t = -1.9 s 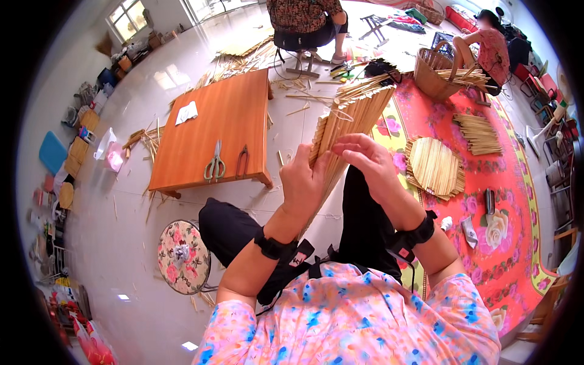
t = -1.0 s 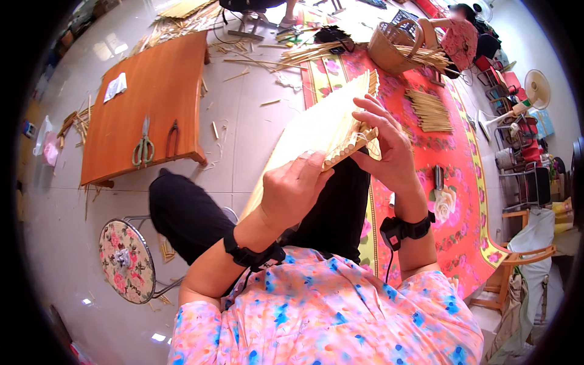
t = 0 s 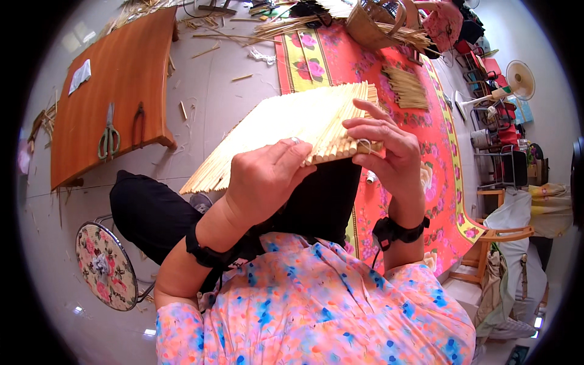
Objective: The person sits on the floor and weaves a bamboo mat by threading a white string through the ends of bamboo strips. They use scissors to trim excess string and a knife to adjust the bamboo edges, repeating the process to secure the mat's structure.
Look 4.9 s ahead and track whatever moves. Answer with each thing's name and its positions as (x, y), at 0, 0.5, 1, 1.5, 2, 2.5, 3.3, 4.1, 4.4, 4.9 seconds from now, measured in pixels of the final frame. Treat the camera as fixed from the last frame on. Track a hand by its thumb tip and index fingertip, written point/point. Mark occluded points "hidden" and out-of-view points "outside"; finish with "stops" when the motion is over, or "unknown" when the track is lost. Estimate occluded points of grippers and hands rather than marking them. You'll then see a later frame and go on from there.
bamboo stalk mat: (292, 126) (283, 105) (289, 88) (282, 116) (274, 114) (297, 125) (321, 124) (317, 128) (316, 126) (306, 123)
white string: (364, 145) (356, 72) (348, 79) (340, 87) hidden hidden (368, 166) (370, 169) (370, 170) (363, 170)
left hand: (308, 168)/(308, 146) (291, 102)/(280, 86) (279, 67)/(267, 63) (277, 119)/(275, 106) (274, 140)/(271, 124) (326, 166)/(336, 139) (348, 180)/(352, 166) (344, 181)/(358, 174) (356, 179)/(363, 166) (354, 155)/(356, 151)
right hand: (348, 160)/(350, 131) (343, 72)/(332, 64) (354, 36)/(321, 43) (351, 60)/(351, 72) (475, 83)/(453, 76) (379, 151)/(370, 145) (369, 189)/(376, 171) (371, 195)/(378, 169) (370, 195)/(377, 169) (360, 198)/(368, 173)

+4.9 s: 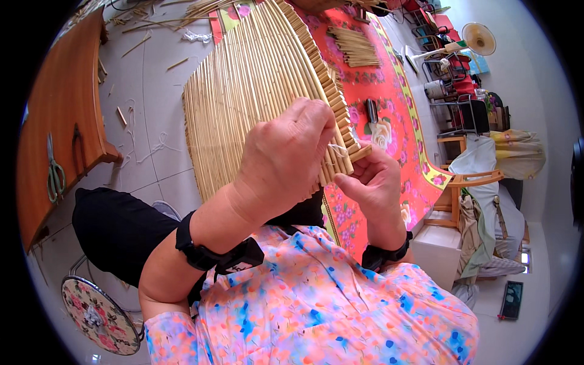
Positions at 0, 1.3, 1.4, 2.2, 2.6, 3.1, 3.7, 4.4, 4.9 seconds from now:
bamboo stalk mat: (257, 102) (264, 98) (264, 92) (261, 99) (267, 104) (267, 106) (270, 107) (271, 108) (257, 89)
white string: (337, 149) (324, 146) (318, 145) (309, 146) (292, 146) (279, 147) (252, 108) (305, 154) hidden
left hand: (323, 131)/(325, 127) (311, 168)/(311, 161) (308, 155)/(310, 145) (292, 152)/(289, 145) (265, 143)/(262, 136) (244, 137)/(235, 131) (160, 63)/(156, 72) (190, 78)/(202, 38) (290, 194)/(300, 121)
right hand: (335, 178)/(339, 147) (325, 171)/(330, 146) (323, 173)/(326, 148) (323, 174)/(326, 151) (321, 177)/(325, 152) (318, 178)/(322, 150) (328, 173)/(331, 158) (324, 174)/(325, 152) (298, 162)/(303, 132)

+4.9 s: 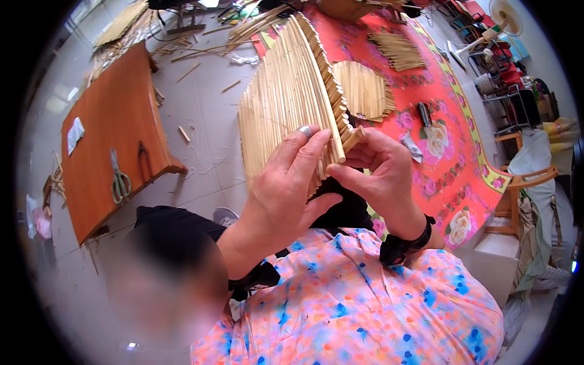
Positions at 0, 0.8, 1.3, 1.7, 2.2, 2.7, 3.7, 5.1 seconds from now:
bamboo stalk mat: (290, 108) (244, 93) (247, 100) (253, 99) (250, 100) (227, 110) (228, 117) (244, 47)
green-handled scissors: (119, 177) (119, 177) (119, 177) (119, 177) (119, 177) (119, 169) (122, 168) (179, 97)
left hand: (328, 194)/(327, 131) (230, 134)/(198, 113) (217, 122)/(182, 110) (226, 117)/(195, 104) (192, 93)/(168, 80) (137, 165)/(127, 167) (125, 177)/(123, 181) (175, 134)/(158, 123)
right hand: (330, 166)/(335, 140) (249, 133)/(245, 117) (239, 96)/(236, 72) (226, 98)/(216, 66) (276, 69)/(268, 52) (302, 20)/(299, 18) outside/(297, 1) outside/(240, 5)

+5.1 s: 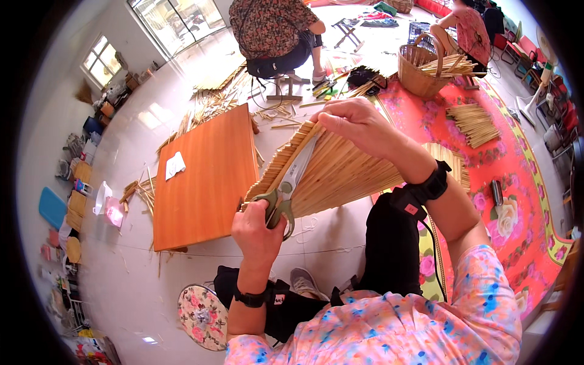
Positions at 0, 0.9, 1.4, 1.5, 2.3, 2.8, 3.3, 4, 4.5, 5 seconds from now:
bamboo stalk mat: (336, 169) (337, 170) (338, 168) (339, 168) (320, 195) (333, 213) (339, 221) stops
green-handled scissors: (286, 189) (295, 188) (292, 193) (293, 191) (254, 183) (286, 239) (307, 279) (308, 274) (312, 267) (312, 266)
left hand: (279, 213)/(268, 205) (290, 208)/(281, 200) (290, 222)/(282, 211) (285, 217)/(276, 206) (221, 186)/(220, 177) (235, 222)/(244, 230) (251, 245)/(261, 259) (266, 239)/(275, 247) (276, 243)/(278, 246) (278, 249)/(278, 248)
right hand: (318, 118)/(332, 127) (325, 121)/(320, 126) (329, 118)/(324, 125) (331, 119)/(325, 126) (334, 155)/(322, 157) (375, 217)/(366, 194) (390, 266)/(378, 232) (384, 275)/(376, 247) (385, 275)/(377, 249) (387, 269)/(378, 246)

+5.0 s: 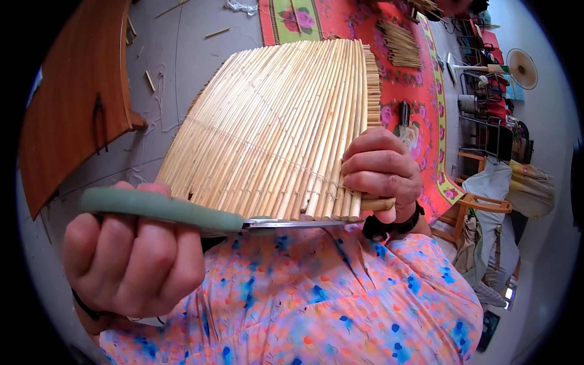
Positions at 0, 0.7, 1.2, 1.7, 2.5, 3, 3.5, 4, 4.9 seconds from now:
bamboo stalk mat: (281, 130) (285, 127) (288, 126) (273, 130) (285, 122) (282, 122) (278, 128) (267, 114) (286, 119)
green-handled scissors: (233, 221) (242, 210) (246, 210) (245, 230) (268, 217) (264, 215) (248, 220) (161, 228) (76, 129)
left hand: (166, 211)/(168, 215) (182, 188)/(173, 181) (187, 194)/(182, 190) (184, 219)/(180, 222) (199, 204)/(204, 199) (200, 214)/(205, 201) (178, 219)/(194, 221) (115, 215)/(118, 217) (81, 140)/(73, 142)
right hand: (387, 234)/(347, 179) (383, 219)/(345, 166) (386, 214)/(346, 158) (386, 222)/(345, 165) (393, 227)/(354, 168) (394, 225)/(356, 169) (393, 227)/(352, 168) (411, 181)/(370, 125) (373, 227)/(342, 165)

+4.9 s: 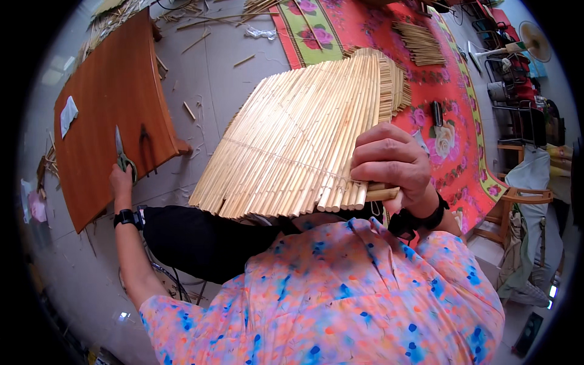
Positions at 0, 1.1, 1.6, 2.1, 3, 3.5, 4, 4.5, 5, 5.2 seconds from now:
green-handled scissors: (122, 157) (130, 168) stops
white string: hidden hidden hidden hidden hidden (346, 200) (342, 204) (332, 203) stops
left hand: (129, 166)/(120, 167) (320, 213)/(346, 190) (329, 202)/(349, 192) (338, 192)/(335, 189) (333, 192)/(343, 189) (321, 193)/(332, 184) (314, 200)/(319, 204) (302, 213)/(282, 213) (329, 229)/(297, 230) (318, 220)/(292, 225)
right hand: (384, 221)/(355, 170) (379, 233)/(353, 179) (378, 233)/(361, 177) (376, 239)/(363, 180) (370, 241)/(361, 188) (370, 240)/(361, 186) (367, 238)/(351, 187) (362, 237)/(342, 183) stops

